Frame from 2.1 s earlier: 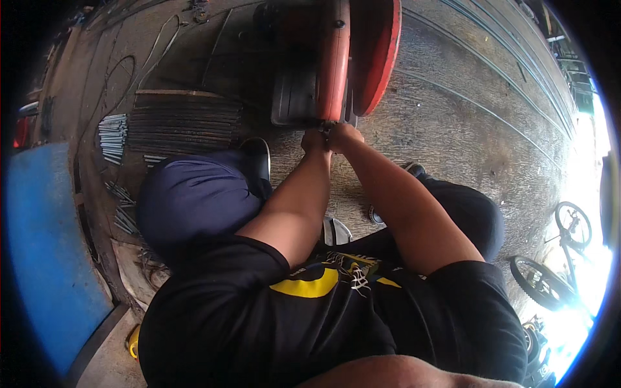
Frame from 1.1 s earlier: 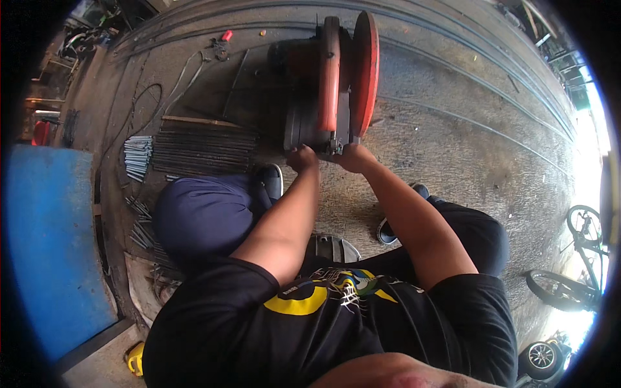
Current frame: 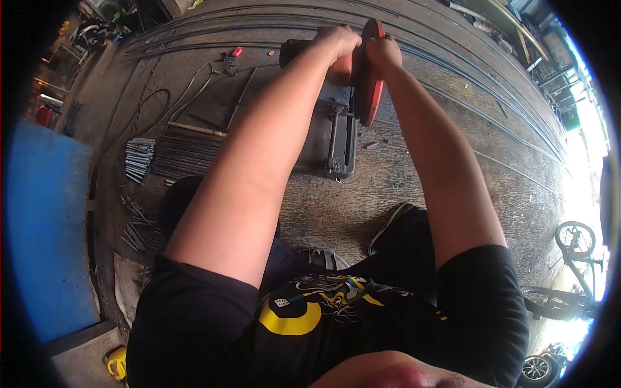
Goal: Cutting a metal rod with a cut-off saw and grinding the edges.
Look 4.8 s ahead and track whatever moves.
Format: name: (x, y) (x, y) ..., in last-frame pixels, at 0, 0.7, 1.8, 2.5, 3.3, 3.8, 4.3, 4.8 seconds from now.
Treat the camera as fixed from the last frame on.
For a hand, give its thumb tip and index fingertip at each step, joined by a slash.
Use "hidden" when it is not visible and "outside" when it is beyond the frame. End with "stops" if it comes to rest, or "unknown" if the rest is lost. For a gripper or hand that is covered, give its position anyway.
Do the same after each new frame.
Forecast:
red cut-off saw head: (347, 64) (344, 86) (343, 88) (343, 90) (342, 93) (344, 89) (358, 35) (347, 52)
left hand: (361, 43)/(349, 38) (345, 114)/(318, 95) (346, 115)/(325, 102) (344, 117)/(322, 99) (342, 127)/(320, 110) (344, 115)/(312, 96) outside/(352, 4) (298, 148)/(298, 152)
right hand: (370, 38)/(383, 38) (359, 104)/(376, 88) (360, 104)/(374, 92) (359, 106)/(372, 95) (357, 115)/(368, 106) (359, 103)/(373, 93) (378, 61)/(373, 68) (332, 184)/(339, 193)

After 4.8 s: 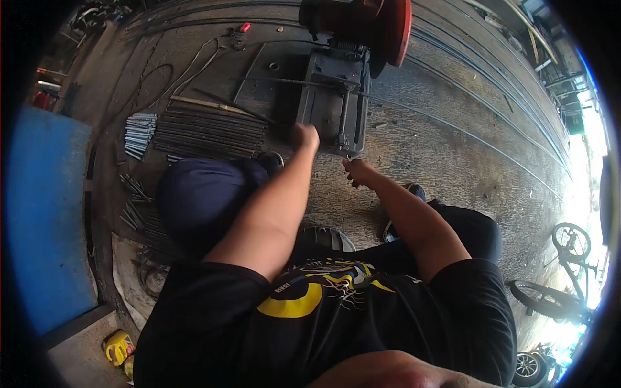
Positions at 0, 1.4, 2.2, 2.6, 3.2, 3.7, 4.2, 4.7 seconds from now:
short steel rod: (296, 82) (296, 82) (296, 82) (296, 82) (296, 82) (292, 89) (251, 60) (352, 75)
left hand: (308, 123)/(307, 127) (346, 176)/(351, 163) (338, 175)/(346, 159) (336, 184)/(339, 176) (297, 144)/(294, 150) (272, 88)/(276, 89) (246, 58)/(245, 57) (353, 73)/(356, 67)
right hand: (341, 161)/(346, 171) (296, 173)/(298, 169) (373, 179)/(374, 179) (350, 199)/(352, 194) (308, 177)/(313, 177) (292, 136)/(290, 139) (293, 108)/(295, 105) (361, 86)/(360, 70)

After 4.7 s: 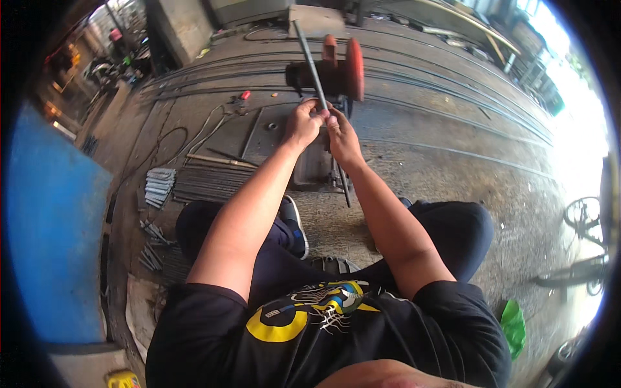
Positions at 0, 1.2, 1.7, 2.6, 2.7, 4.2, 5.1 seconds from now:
red cut-off saw head: (336, 71) (332, 96) (332, 101) stops
short steel rod: (325, 113) (370, 172) (368, 181) stops
left hand: (326, 111)/(327, 107) (327, 87)/(314, 75) (325, 95)/(316, 82) stops
right hand: (331, 117)/(330, 108) (366, 175)/(367, 186) (363, 182)/(361, 190) (358, 182)/(354, 193) (358, 184)/(353, 193) (361, 182)/(357, 189) (356, 182)/(358, 189)

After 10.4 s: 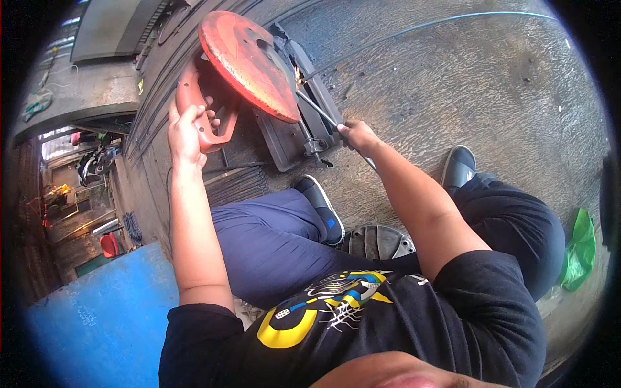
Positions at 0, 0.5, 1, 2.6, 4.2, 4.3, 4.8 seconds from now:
short steel rod: (344, 132) (344, 135) (343, 134) (339, 134) (375, 56) (370, 60) (369, 58)
right hand: (337, 126)/(339, 133) (332, 133)/(339, 135) (335, 126)/(335, 132) (326, 129)/(330, 130) (335, 68)/(344, 68) (329, 71)/(338, 71) (328, 71)/(337, 72)

